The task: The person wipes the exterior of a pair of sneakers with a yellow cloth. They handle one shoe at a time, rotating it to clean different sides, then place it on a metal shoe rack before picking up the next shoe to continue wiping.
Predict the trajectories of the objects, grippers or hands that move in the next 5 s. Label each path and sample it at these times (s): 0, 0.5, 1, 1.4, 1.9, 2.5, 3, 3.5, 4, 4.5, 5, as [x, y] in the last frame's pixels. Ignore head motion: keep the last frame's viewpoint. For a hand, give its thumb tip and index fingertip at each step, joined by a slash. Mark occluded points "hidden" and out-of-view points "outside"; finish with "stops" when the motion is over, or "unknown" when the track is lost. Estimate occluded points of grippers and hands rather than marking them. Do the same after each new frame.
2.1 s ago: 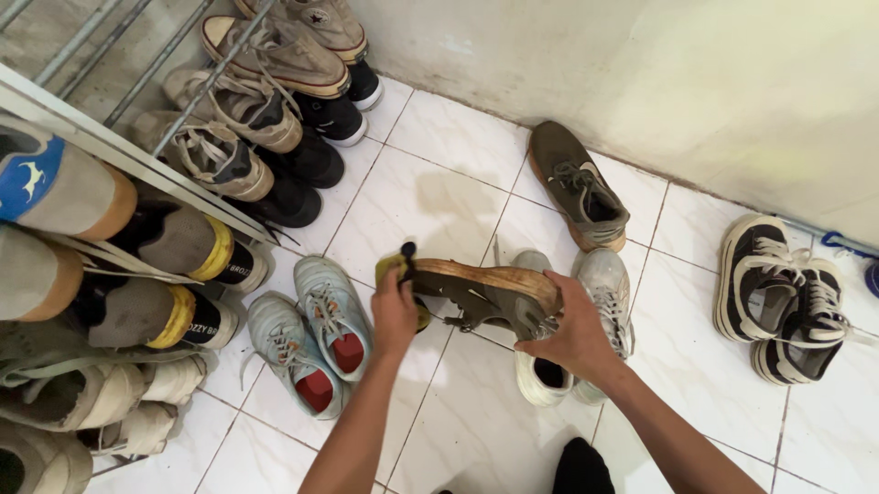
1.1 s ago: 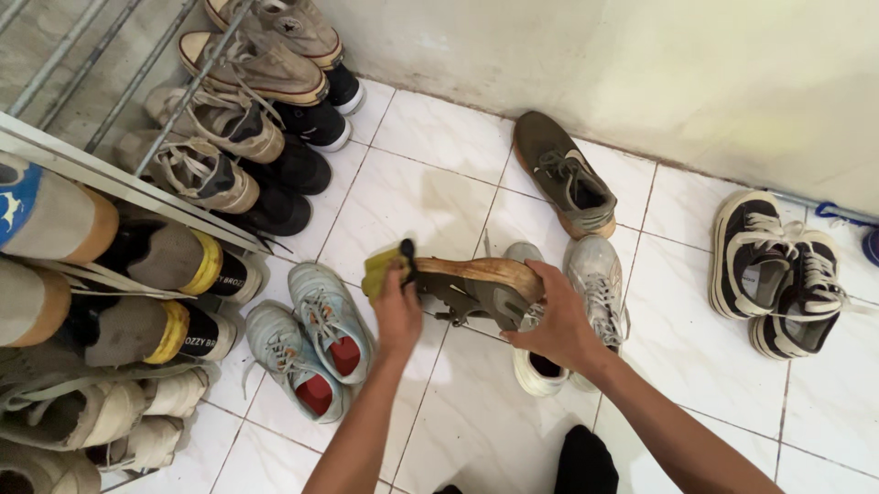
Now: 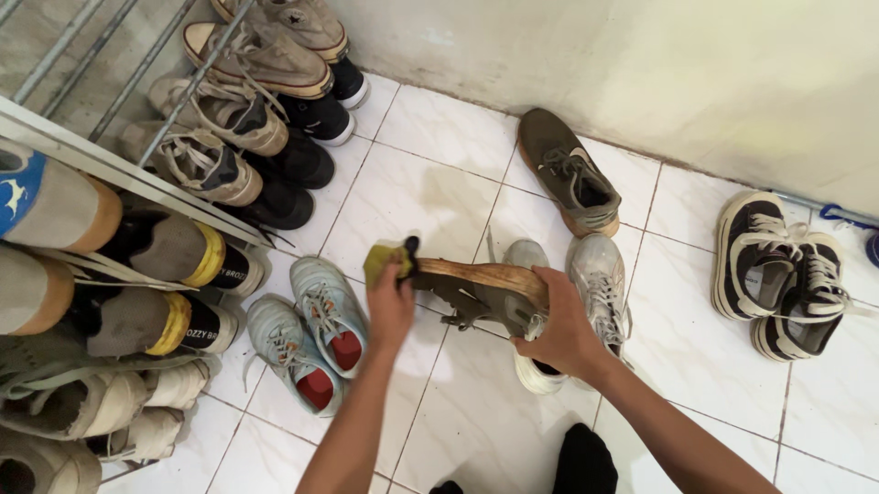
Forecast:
yellow cloth with black trim: [390, 262] [470, 288] [399, 269] [411, 278] [479, 296] [417, 288] [480, 288] [415, 275] [415, 269] [449, 277] [397, 269]
left hand: [404, 278]/[399, 260] [530, 325]/[528, 303] [401, 283]/[395, 268] [445, 291]/[442, 275] [504, 322]/[512, 298] [405, 278]/[402, 255] [542, 311]/[541, 284] [423, 303]/[430, 277] [439, 287]/[446, 262] [512, 306]/[505, 266] [422, 282]/[411, 274]
right hand: [514, 340]/[535, 267] [520, 329]/[535, 269] [520, 331]/[539, 266] [520, 326]/[537, 262] [520, 331]/[536, 271] [520, 337]/[546, 256] [514, 321]/[532, 273] [517, 339]/[536, 261] stops

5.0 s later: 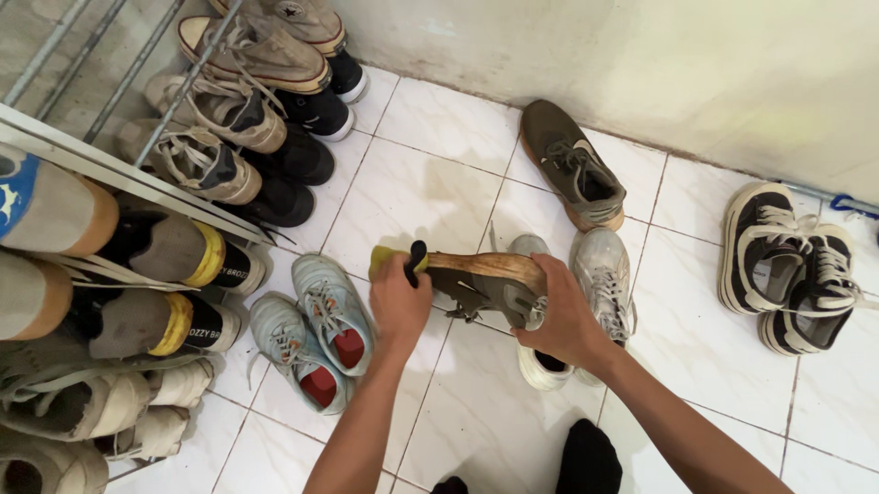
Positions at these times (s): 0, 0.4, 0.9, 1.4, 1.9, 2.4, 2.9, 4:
yellow cloth with black trim: [397, 262] [446, 279] [417, 261] [454, 276] [390, 265] [450, 282] [414, 260] [400, 263]
left hand: [422, 275]/[411, 266] [526, 294]/[520, 274] [454, 276]/[456, 256] [519, 301]/[530, 265] [411, 277]/[401, 248] [521, 297]/[526, 266] [445, 282]/[443, 255] [425, 278]/[420, 248]
right hand: [513, 331]/[534, 252] [514, 332]/[535, 251] [506, 331]/[533, 253] [507, 307]/[529, 244] [505, 326]/[534, 254] [507, 318]/[535, 247] [509, 327]/[538, 254] [515, 321]/[540, 247]

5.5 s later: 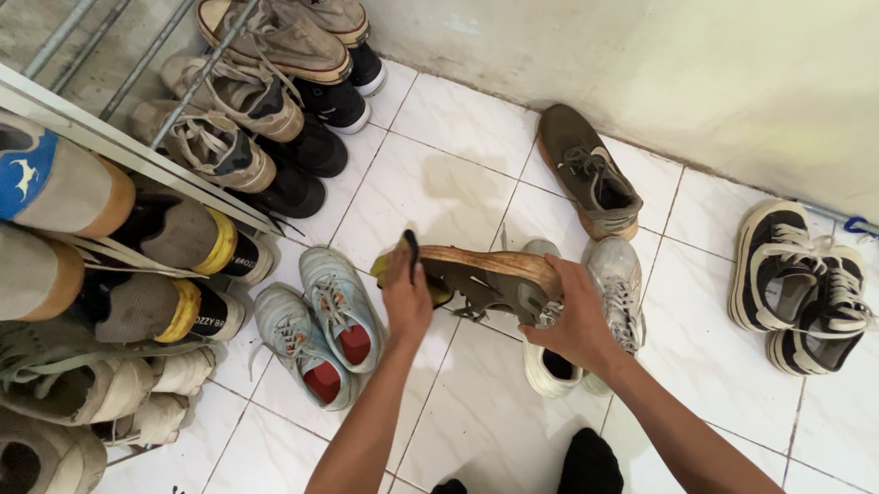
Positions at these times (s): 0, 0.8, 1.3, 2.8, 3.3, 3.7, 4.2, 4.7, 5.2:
yellow cloth with black trim: [400, 266] [424, 267] [418, 266] [461, 270] [426, 269] [460, 269] [414, 263] [455, 267] [409, 259]
left hand: [418, 264]/[409, 245] [458, 289]/[457, 259] [449, 270]/[442, 251] [521, 296]/[525, 267] [477, 278]/[471, 248] [525, 298]/[532, 266] [454, 273]/[446, 247] [501, 291]/[502, 261] [453, 266]/[441, 243]

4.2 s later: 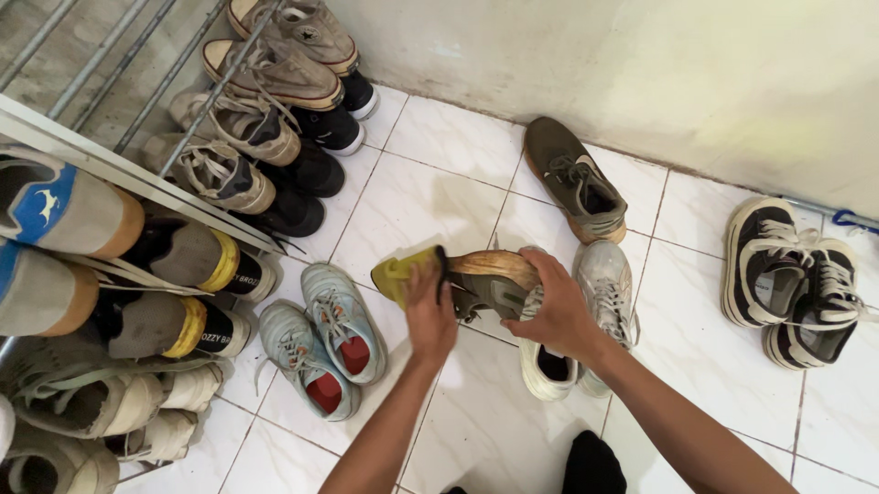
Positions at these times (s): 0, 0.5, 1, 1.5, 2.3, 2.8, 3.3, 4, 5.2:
yellow cloth with black trim: [407, 273] [445, 275] [402, 270] [437, 270] [455, 282] [399, 267] [422, 274] [400, 262] [422, 263]
left hand: [446, 282]/[437, 257] [490, 297]/[491, 268] [444, 275]/[432, 253] [483, 293]/[482, 264] [518, 311]/[520, 281] [418, 279]/[413, 256] [478, 279]/[469, 255] [420, 285]/[416, 259] [437, 302]/[446, 272]

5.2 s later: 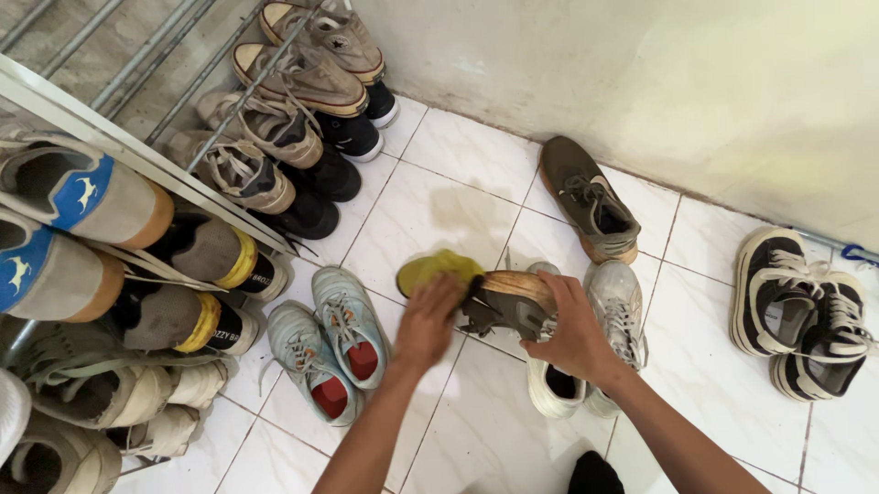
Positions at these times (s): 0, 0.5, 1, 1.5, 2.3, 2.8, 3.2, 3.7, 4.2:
olive green sneaker with gum sole: [490, 301] [492, 297] [485, 297] [482, 290] [506, 291] [499, 302] [506, 313] [523, 300] [524, 304]
yellow cloth with black trim: [438, 274] [428, 282] [433, 268] [407, 277] [451, 279] [467, 253] [468, 259] [437, 312] [475, 294]
left hand: [451, 315]/[461, 285] [477, 298]/[466, 272] [458, 300]/[458, 271] [439, 281]/[424, 258] [486, 264]/[485, 249] [453, 263]/[460, 258] [446, 262]/[456, 251] [498, 300]/[488, 276] [533, 342]/[521, 302]
right hand: [523, 346]/[540, 269] [517, 341]/[544, 269] [516, 341]/[538, 264] [522, 334]/[537, 254] [538, 320]/[512, 250] [533, 341]/[504, 270] [540, 354]/[515, 270] [541, 336]/[545, 254] [533, 335]/[523, 256]

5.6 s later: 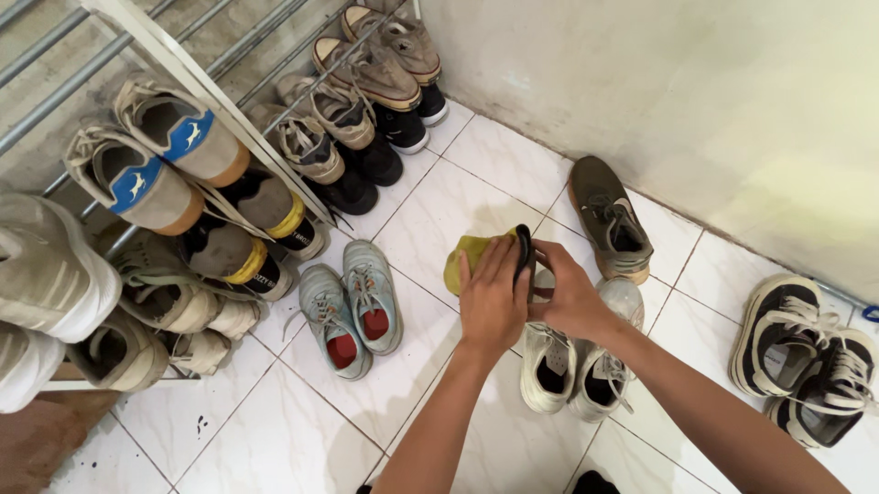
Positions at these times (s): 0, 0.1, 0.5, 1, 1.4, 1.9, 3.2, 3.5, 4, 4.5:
olive green sneaker with gum sole: [526, 279] [524, 276] [525, 272] [531, 273] [524, 259] [511, 292] [512, 262] [513, 283] [510, 290] [508, 274]
yellow cloth with black trim: [477, 261] [475, 261] [491, 257] [486, 259] [493, 254] [472, 291] [475, 283] [471, 297] [460, 274] [475, 278]
left hand: [525, 270]/[515, 238] [522, 288]/[514, 252] [526, 306]/[522, 264] [525, 277]/[519, 244] [518, 316]/[515, 271] [497, 260]/[496, 248] [529, 299]/[517, 263] [493, 258]/[485, 241] [509, 260]/[493, 238] [522, 306]/[512, 270]
right hand: [516, 311]/[526, 241] [519, 305]/[530, 236] [535, 301]/[534, 231] [524, 301]/[533, 241] [527, 283]/[541, 225] [511, 318]/[521, 253] [532, 290]/[536, 231] [510, 311]/[527, 247] [513, 316]/[516, 247] [524, 303]/[526, 243]

